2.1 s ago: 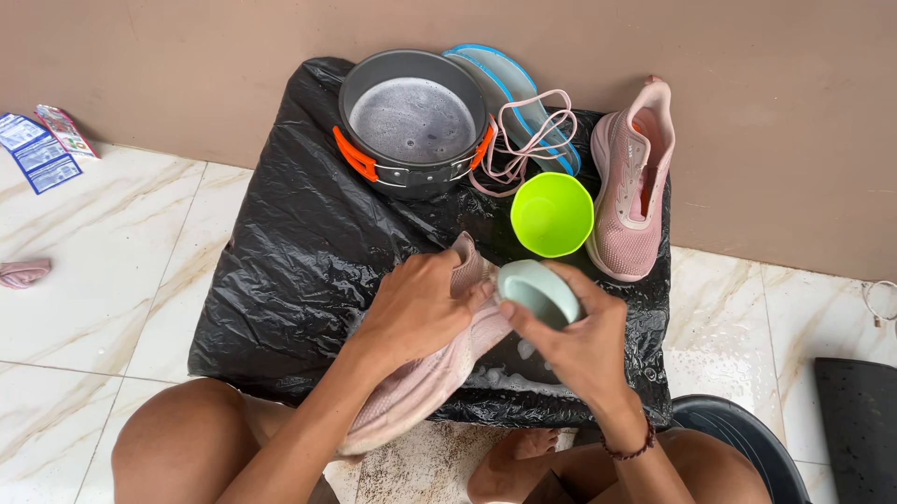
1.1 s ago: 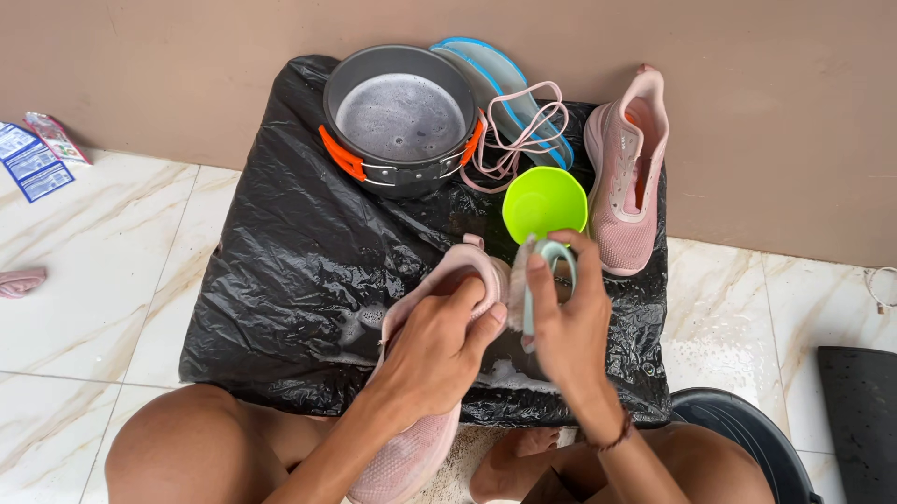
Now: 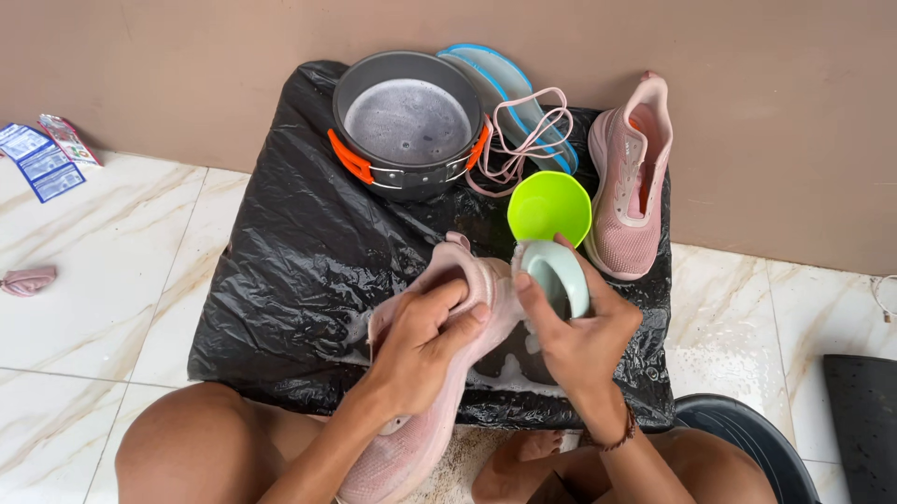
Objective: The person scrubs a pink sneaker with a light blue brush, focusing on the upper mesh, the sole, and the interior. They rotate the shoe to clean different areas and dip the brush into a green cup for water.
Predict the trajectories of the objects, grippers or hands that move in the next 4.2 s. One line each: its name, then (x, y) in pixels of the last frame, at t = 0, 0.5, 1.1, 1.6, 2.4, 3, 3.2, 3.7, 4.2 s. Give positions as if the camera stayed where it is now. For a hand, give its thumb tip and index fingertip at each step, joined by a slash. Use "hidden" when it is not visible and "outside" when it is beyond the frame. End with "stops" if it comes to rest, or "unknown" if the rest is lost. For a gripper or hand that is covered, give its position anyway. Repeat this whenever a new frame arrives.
pink sneaker: (428, 371) (431, 371) (438, 352) (433, 360) (429, 366) (430, 358) (438, 368) (441, 350) (448, 323)
light blue scrub brush: (549, 283) (532, 311) (454, 427) (476, 399) (486, 356) (450, 405) (505, 354) (475, 387) (551, 333)
left hand: (488, 307)/(466, 329) (470, 295)/(448, 334) (455, 283)/(438, 317) (459, 288)/(469, 316) (462, 267)/(481, 296) (449, 277)/(490, 308) (444, 294)/(497, 287) (437, 278)/(495, 288) (472, 273)/(478, 265)
right hand: (525, 275)/(557, 240) (500, 315)/(547, 268) (425, 445)/(454, 387) (447, 409)/(478, 366) (455, 365)/(499, 318) (419, 410)/(450, 362) (467, 364)/(507, 317) (443, 397)/(482, 349) (533, 344)/(548, 292)

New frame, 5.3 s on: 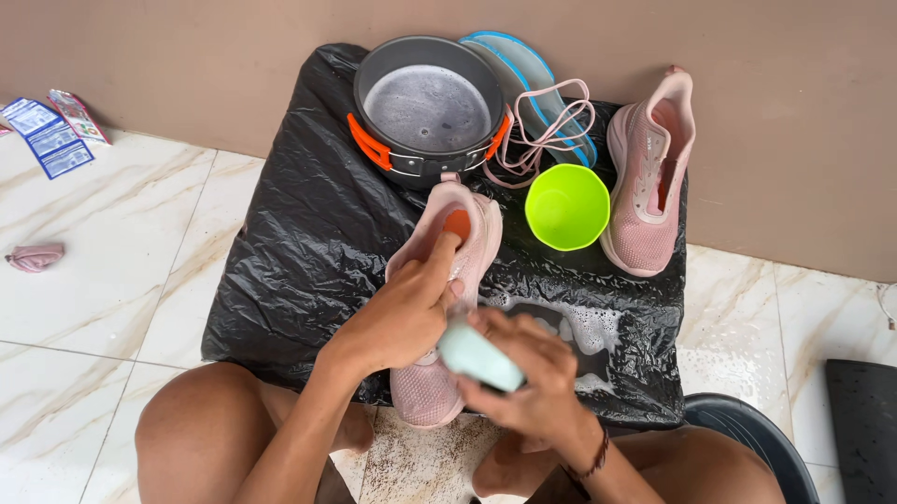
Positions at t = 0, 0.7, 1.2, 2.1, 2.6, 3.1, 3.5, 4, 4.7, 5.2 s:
pink sneaker: (442, 301) (446, 303) (445, 305) (439, 303) (440, 305) (439, 307) (441, 308) (437, 308) (450, 303) (454, 282)
light blue scrub brush: (479, 356) (482, 369) (503, 319) (490, 337) (495, 319) (486, 311) (490, 308) (486, 290) (580, 287) (495, 350)
left hand: (446, 293)/(462, 234) (467, 281)/(462, 236) (460, 276)/(464, 231) (454, 274)/(464, 229) (459, 273)/(461, 231) (462, 262)/(466, 242) (451, 224)/(485, 227) (430, 217)/(449, 230) (460, 266)/(472, 275) (450, 234)/(448, 243)
right hand: (458, 369)/(474, 330) (465, 388)/(467, 353) (473, 330)/(500, 301) (467, 344)/(488, 302) (459, 325)/(484, 286) (452, 318)/(469, 277) (459, 315)/(484, 277) (458, 300)/(480, 256) (571, 283)/(601, 247) (457, 378)/(490, 314)

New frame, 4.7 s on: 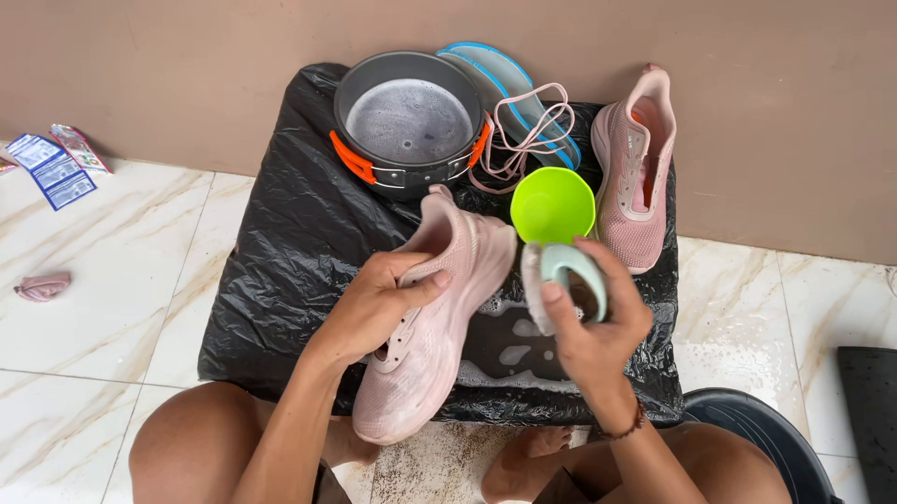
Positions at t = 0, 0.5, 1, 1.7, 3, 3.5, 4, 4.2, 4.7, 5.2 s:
pink sneaker: (437, 311) (441, 290) (442, 292) (441, 297) (445, 296) (445, 292) (435, 268) (424, 262) (562, 282) (527, 263)
light blue scrub brush: (563, 287) (480, 356) (448, 415) (506, 257) (506, 278) (501, 287) (562, 309) (612, 301) (686, 297) (668, 297)
left hand: (444, 274)/(457, 282) (434, 242)/(433, 251) (426, 241)/(422, 256) (428, 245)/(431, 251) (426, 246)/(419, 264) (433, 245)/(437, 253) (408, 233)/(411, 246) (399, 235)/(402, 249) (531, 261)/(540, 274) (480, 240)/(490, 261)
right hand: (554, 284)/(582, 247) (445, 386)/(473, 320) (418, 437)/(432, 401) (476, 267)/(512, 233) (479, 288)/(507, 252) (473, 303)/(498, 272) (563, 321)/(566, 297) (619, 313)/(621, 289) (701, 308)/(695, 287) (684, 309)/(682, 275)

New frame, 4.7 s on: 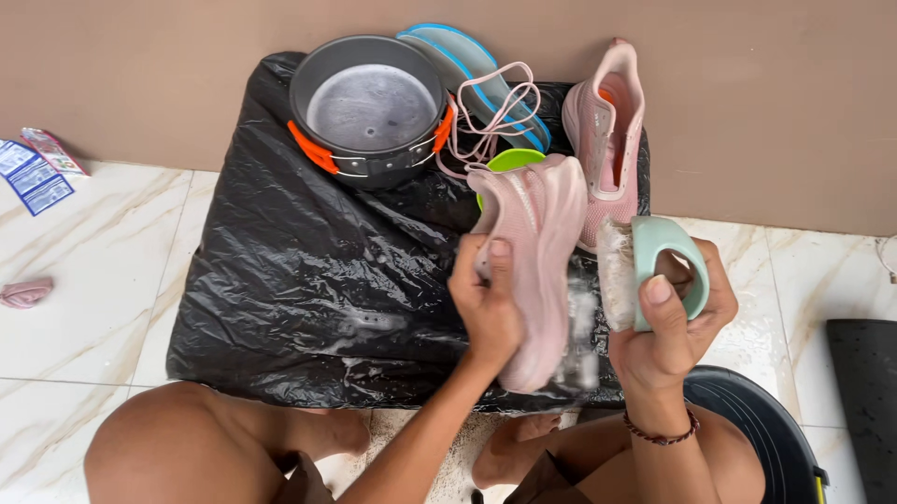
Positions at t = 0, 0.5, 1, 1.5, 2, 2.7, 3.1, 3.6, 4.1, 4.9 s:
pink sneaker: (530, 263) (491, 245) (386, 255) (394, 263) (396, 265) (399, 269) stops
light blue scrub brush: (650, 273) (633, 274) (503, 291) (403, 427) (398, 432) (420, 411) (404, 431) (443, 362) (428, 388) (443, 279)
left hand: (498, 243)/(508, 257) (441, 224)/(455, 244) (334, 230)/(348, 249) (345, 231)/(356, 256) (351, 228)/(360, 257) (354, 230)/(363, 258) (353, 230)/(364, 255) (356, 228)/(365, 256) (355, 229)/(364, 257) (361, 226)/(374, 247)
right hand: (664, 283)/(660, 263) (648, 286)/(648, 251) (483, 310)/(504, 250) (394, 456)/(388, 400) (402, 445)/(390, 414) (409, 426)/(416, 392) (414, 477)/(402, 415) (420, 372)/(439, 338) (416, 416)/(425, 364) (419, 305)/(431, 259)

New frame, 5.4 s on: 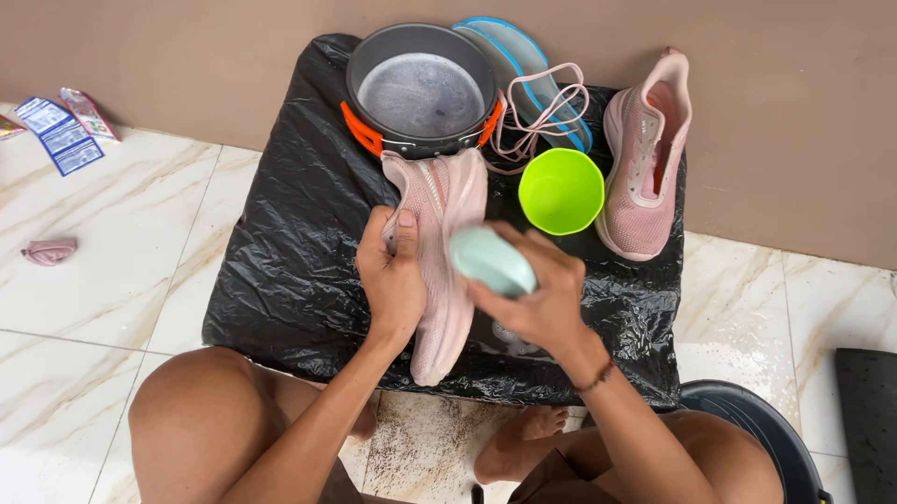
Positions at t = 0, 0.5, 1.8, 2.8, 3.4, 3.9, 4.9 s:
pink sneaker: (442, 262) (441, 262) (445, 275) (393, 263) (391, 263) (390, 254) (390, 250)
light blue scrub brush: (491, 260) (470, 338) (519, 297) (534, 319) (533, 294) (488, 349) (536, 312)
left hand: (402, 213)/(411, 235) (400, 215)/(410, 236) (458, 338)/(465, 277) (470, 264)/(429, 300) (463, 267)/(431, 307) (450, 257)/(422, 282) (454, 234)/(420, 275)
right hand: (466, 281)/(486, 243) (443, 366)/(450, 309) (491, 313)/(514, 298) (496, 329)/(534, 281) (499, 300)/(529, 248) (460, 352)/(476, 306) (499, 311)/(544, 262)

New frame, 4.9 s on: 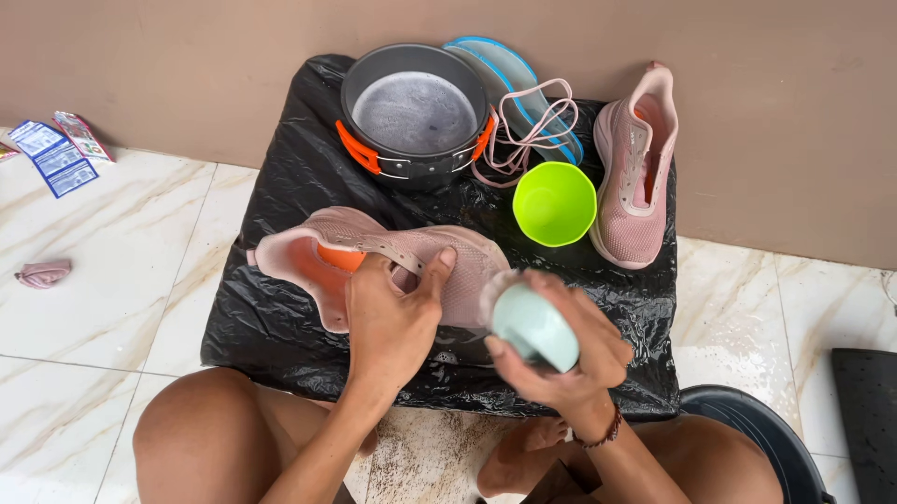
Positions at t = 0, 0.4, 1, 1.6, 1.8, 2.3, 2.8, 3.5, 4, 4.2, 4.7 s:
pink sneaker: (385, 266) (389, 269) (384, 266) (388, 260) (387, 260) (397, 266) (386, 263) (426, 292) (409, 278) (408, 291) (402, 288)
light blue scrub brush: (531, 325) (523, 343) (550, 317) (497, 371) (544, 353) (520, 342) (499, 339) (583, 303) (565, 367) (577, 349) (558, 328)
left hand: (448, 249)/(416, 290) (442, 244)/(422, 293) (456, 272)/(430, 313) (467, 286)/(419, 311) (460, 279)/(435, 269) (448, 289)/(394, 325) (427, 279)/(371, 328) (513, 328)/(460, 365) (484, 303)/(450, 297) (505, 342)/(458, 357) (502, 351)/(434, 343)
right hand: (495, 325)/(538, 276) (490, 345)/(552, 302) (523, 330)/(546, 274) (464, 372)/(499, 335) (512, 389)/(573, 351) (486, 363)/(536, 309) (466, 360)/(516, 307) (544, 312)/(566, 254) (525, 389)/(553, 322) (545, 365)/(562, 302) (523, 355)/(525, 301)

